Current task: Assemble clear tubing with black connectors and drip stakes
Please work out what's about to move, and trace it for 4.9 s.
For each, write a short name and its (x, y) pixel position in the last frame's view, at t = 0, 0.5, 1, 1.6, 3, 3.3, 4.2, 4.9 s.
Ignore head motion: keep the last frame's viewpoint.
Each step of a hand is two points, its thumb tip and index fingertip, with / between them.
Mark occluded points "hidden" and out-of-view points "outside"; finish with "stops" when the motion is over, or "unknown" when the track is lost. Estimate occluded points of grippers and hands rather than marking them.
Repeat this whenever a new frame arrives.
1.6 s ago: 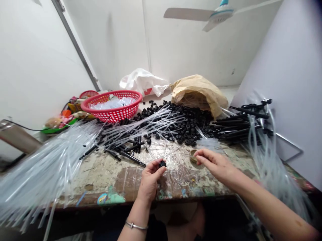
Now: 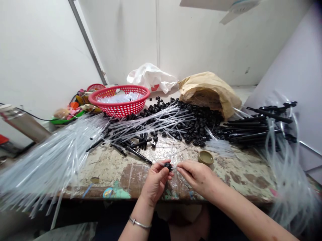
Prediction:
long clear tube: (175, 168) (175, 170) (176, 169) (189, 175) (185, 175) (191, 183) (208, 186) (202, 180)
black drip stake: hidden hidden hidden hidden (159, 144) (164, 160) (241, 171) (230, 185)
right hand: (179, 169)/(176, 172) (179, 170)/(179, 177) (178, 170)/(178, 178) (187, 160)/(184, 163) (169, 145)/(167, 145) (170, 162)/(165, 158) (222, 149)/(219, 150) (218, 160)/(213, 160)

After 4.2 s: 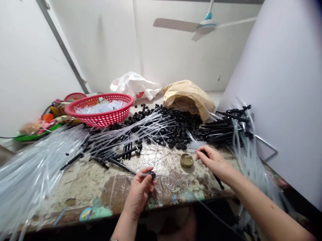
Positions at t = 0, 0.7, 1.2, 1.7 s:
long clear tube: (186, 189) (181, 185) (169, 184) (166, 184)
black drip stake: (213, 171) (203, 186) (180, 197) (175, 196)
short clear tube piece: hidden (187, 165) (160, 176) (156, 176)
right hand: (197, 152)/(196, 154) (192, 163)/(189, 164) (168, 175)/(167, 175) (161, 177)/(160, 176)

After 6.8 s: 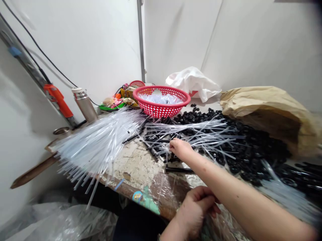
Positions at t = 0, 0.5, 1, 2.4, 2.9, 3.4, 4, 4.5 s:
black drip stake: (160, 141) (240, 202) hidden hidden hidden hidden hidden hidden
thin clear tube: hidden (220, 172) (232, 201) (256, 238) (240, 188) (234, 186) hidden hidden
small black connector: hidden hidden hidden hidden hidden (238, 163) (221, 163) (224, 166)
left hand: (219, 199)/(220, 197) (199, 180)/(217, 189) (232, 213)/(228, 200) (227, 205)/(228, 202) (220, 195)/(223, 192) (217, 194)/(219, 188) (219, 195)/(220, 189) (215, 188)/(218, 186)
right hand: (171, 149)/(171, 149) (228, 202)/(216, 195) (258, 229)/(235, 202) outside (293, 196)/(278, 194) (241, 167)/(238, 165) (220, 166)/(217, 164) (224, 170)/(220, 171)

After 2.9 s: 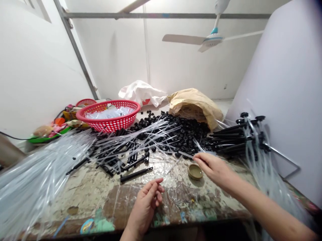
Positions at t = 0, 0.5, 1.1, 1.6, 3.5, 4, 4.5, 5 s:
small black connector: hidden (178, 152) (166, 157) (165, 159) (162, 188) stops
long clear tube: hidden hidden hidden hidden hidden (222, 185) (202, 173) (192, 179)
left hand: (158, 184)/(162, 180) (157, 184)/(160, 178) (157, 184)/(160, 179) (153, 180)/(158, 177) (163, 192)/(163, 182) stops
right hand: (194, 161)/(192, 164) (180, 154)/(179, 153) (165, 159)/(164, 158) (164, 162)/(163, 164) unknown

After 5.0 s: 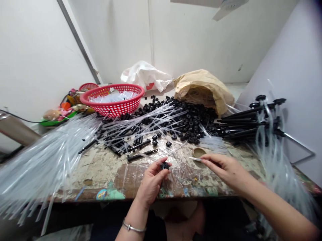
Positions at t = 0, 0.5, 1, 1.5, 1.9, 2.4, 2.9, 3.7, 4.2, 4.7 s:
black drip stake: (142, 155) (142, 155) (142, 155) (142, 155) (142, 155) (142, 155) (142, 155) (137, 156) (158, 131) (228, 148)
long clear tube: (196, 159) (172, 166) (171, 166) (172, 169) (173, 171) (173, 172) (181, 177) (176, 180) (183, 177) (202, 183)
left hand: (168, 170)/(166, 158) (160, 165)/(161, 157) (161, 166)/(161, 158) (165, 170)/(166, 163) (168, 173)/(169, 166) (169, 173)/(169, 166) (169, 174)/(167, 166) (163, 172)/(163, 166) (164, 170)/(165, 164) (166, 168)/(166, 161)
right hand: (204, 161)/(200, 161) (181, 169)/(175, 169) (179, 169)/(173, 168) (177, 172)/(173, 175) (178, 174)/(177, 181) (176, 174)/(174, 181) (187, 183)/(182, 177) (144, 156)/(140, 153) (161, 137)/(158, 133) (225, 150)/(220, 146)

